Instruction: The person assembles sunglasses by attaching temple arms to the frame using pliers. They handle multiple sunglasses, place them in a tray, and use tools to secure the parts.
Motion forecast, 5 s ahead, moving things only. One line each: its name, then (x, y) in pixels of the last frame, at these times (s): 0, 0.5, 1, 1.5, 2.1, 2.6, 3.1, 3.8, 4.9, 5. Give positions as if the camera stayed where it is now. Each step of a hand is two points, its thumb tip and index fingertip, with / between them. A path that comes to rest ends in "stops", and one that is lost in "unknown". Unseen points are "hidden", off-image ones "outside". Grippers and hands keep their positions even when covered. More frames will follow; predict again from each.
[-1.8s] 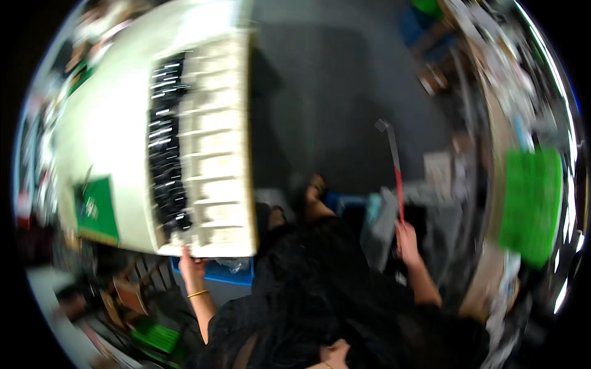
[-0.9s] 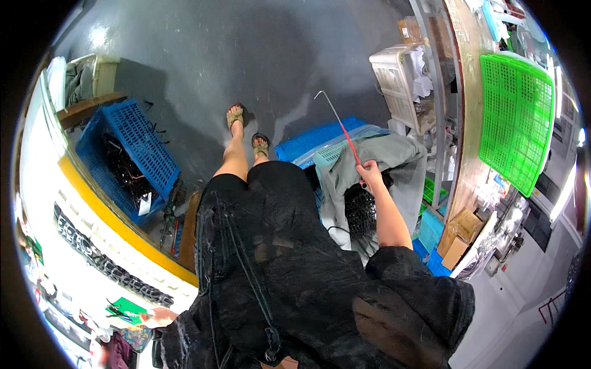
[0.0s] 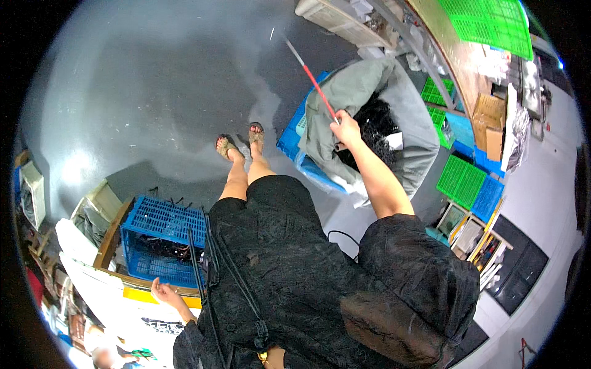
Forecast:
long red and silver hook rod: (311, 77) (327, 214) (325, 204) (314, 201) (327, 216) hidden hidden hidden hidden hidden
stack of blue crates with grey cloth liner: (365, 131) (365, 131) (363, 136) (362, 140) (361, 140) (344, 154) hidden hidden (43, 112) (35, 123)
left hand: (163, 284)/(158, 278) (167, 251)/(167, 246) (179, 240)/(181, 235) (114, 230)/(114, 223) (142, 227)/(144, 223) (131, 222)/(135, 218) (70, 223)/(69, 218) (73, 237)/(76, 236) unknown
right hand: (333, 124)/(336, 120) (345, 248)/(345, 243) (330, 237)/(332, 240) (314, 226)/(313, 220) (322, 246)/(322, 240) (277, 218)/(276, 224) (76, 170)/(83, 172) (43, 121)/(49, 120) unknown

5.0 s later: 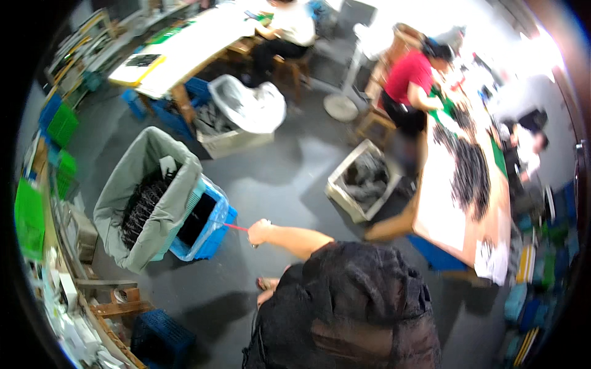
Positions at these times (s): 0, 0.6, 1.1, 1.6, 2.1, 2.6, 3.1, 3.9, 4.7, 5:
long red and silver hook rod: (231, 226) (362, 278) (395, 305) (346, 256) (147, 210) (121, 162) (106, 93) (108, 62) (133, 57) (148, 58)
stack of blue crates with grey cloth liner: (159, 203) (273, 259) (297, 243) stops
left hand: (242, 312)/(242, 309) (300, 363)/(298, 359) outside (215, 366)/(211, 360) (164, 338)/(165, 336) (102, 262)/(104, 260) (90, 202)/(90, 203) (77, 151)/(78, 152) (87, 101)/(88, 101) (104, 77)/(105, 77)
right hand: (254, 242)/(256, 239) (400, 290)/(401, 288) (386, 344)/(385, 346) (330, 324)/(330, 323) (173, 262)/(171, 261) (119, 203)/(120, 201) (95, 125)/(95, 125) (94, 75)/(95, 74) (121, 61)/(122, 61) (134, 63)/(135, 64)

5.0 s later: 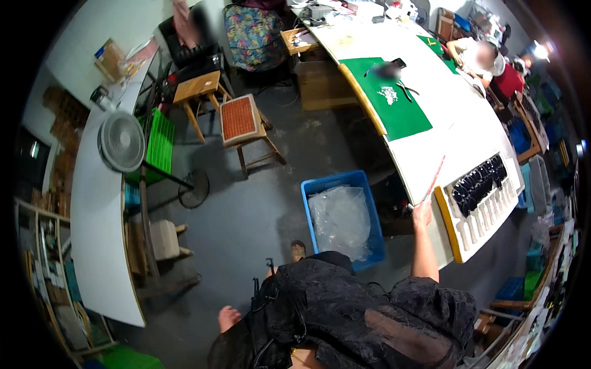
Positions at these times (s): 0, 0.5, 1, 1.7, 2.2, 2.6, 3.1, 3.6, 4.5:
long red and silver hook rod: (438, 173) (442, 148) (441, 135) (438, 112) stops
left hand: (231, 308)/(230, 303) (217, 221)/(217, 221) (256, 93)/(256, 94) (288, 49)/(288, 56) (313, 35)/(305, 42) outside (350, 1)/outside outside/(357, 0) outside
right hand: (420, 204)/(423, 204) (432, 176)/(434, 179) (431, 158)/(432, 160) (388, 69)/(388, 67) (369, 44)/(370, 45) stops

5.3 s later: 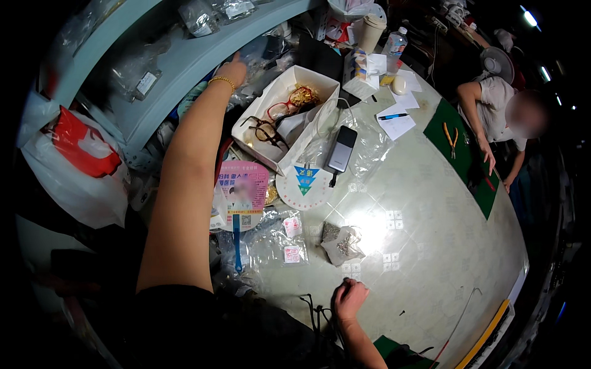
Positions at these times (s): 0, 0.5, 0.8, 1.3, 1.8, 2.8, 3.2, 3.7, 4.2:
small clear bag of metal parts: (341, 244) (341, 244) (341, 244) (333, 239) (296, 75) hidden hidden hidden hidden
larger clear bag of metal parts: (259, 61) (310, 101) (408, 273) (393, 274) (393, 274) (397, 288) (384, 322) (359, 367) (355, 354)
left hand: (232, 74)/(236, 70) (332, 24)/(346, 5) (452, 260)/(460, 249) (333, 242)/(353, 227) (284, 54)/(284, 53) (404, 280)/(403, 272) (416, 321)/(414, 306) (363, 365)/(364, 354) (354, 358)/(362, 347)
right hand: (343, 286)/(347, 280) (343, 285)/(347, 279) (341, 281)/(346, 277) (338, 280)/(343, 276) (342, 283)/(346, 278) (316, 342)/(319, 337) outside outside (413, 351)/(414, 347)

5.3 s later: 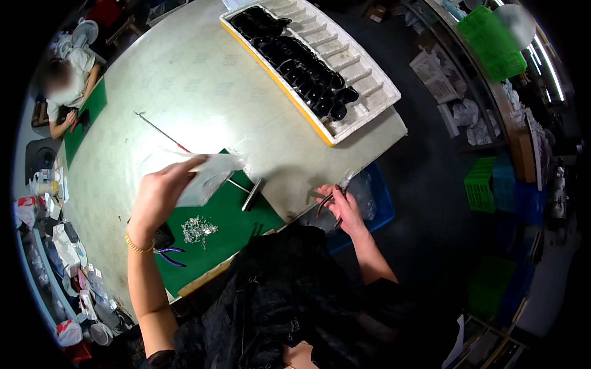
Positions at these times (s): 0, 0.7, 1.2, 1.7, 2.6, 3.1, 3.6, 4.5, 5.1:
larger clear bag of metal parts: (205, 175) (245, 166) (245, 166) (245, 166) (244, 170) (242, 171) (249, 171) (259, 168) (254, 163)
dark-handled pliers: (332, 198) (361, 110) (275, 270) (296, 175) (307, 180) stops
black sunglasses: (343, 100) (362, 97) (219, 271) (177, 279) (197, 256) (207, 242) (210, 236) (177, 262) (172, 273)
left hand: (193, 178)/(207, 159) (220, 212)/(221, 195) (257, 284)/(248, 260) (190, 286)/(193, 281) (209, 278)/(206, 268) (219, 268)/(217, 262) (226, 264)/(223, 259) (210, 270)/(204, 261) (205, 277)/(197, 269)
right hand: (334, 187)/(325, 189) (351, 106)/(357, 113) (283, 278)/(278, 268) (296, 176)/(302, 168) (261, 200)/(245, 182) (253, 204)/(243, 187) (262, 193)/(254, 179) (262, 156)/(264, 153) (238, 213)/(236, 207)

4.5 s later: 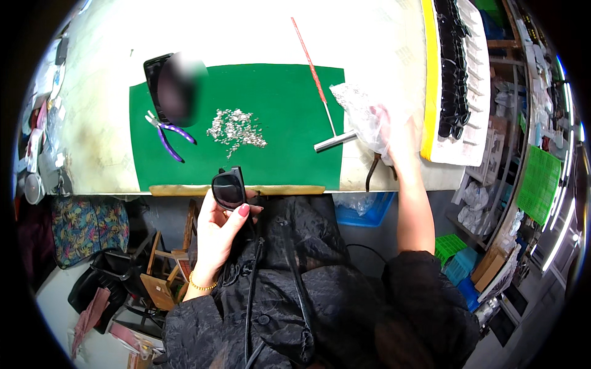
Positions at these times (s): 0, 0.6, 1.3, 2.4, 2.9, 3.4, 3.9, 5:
black sunglasses: (231, 192) (213, 199) (236, 192) (273, 226) (268, 211) (284, 220) (273, 238) (293, 213)
left hand: (245, 206)/(238, 185) (230, 211)/(217, 188) (256, 207)/(237, 179) (286, 248)/(258, 213) (279, 234)/(258, 193) (295, 240)/(280, 204) (291, 260)/(276, 237) (300, 240)/(281, 213)
right hand: (380, 113)/(383, 111) (299, 142)/(302, 133) (291, 142)/(293, 141) (300, 213)/(319, 196) (287, 197)/(294, 180) (309, 222)/(313, 205) (304, 236)/(297, 219) (293, 214)/(294, 193)

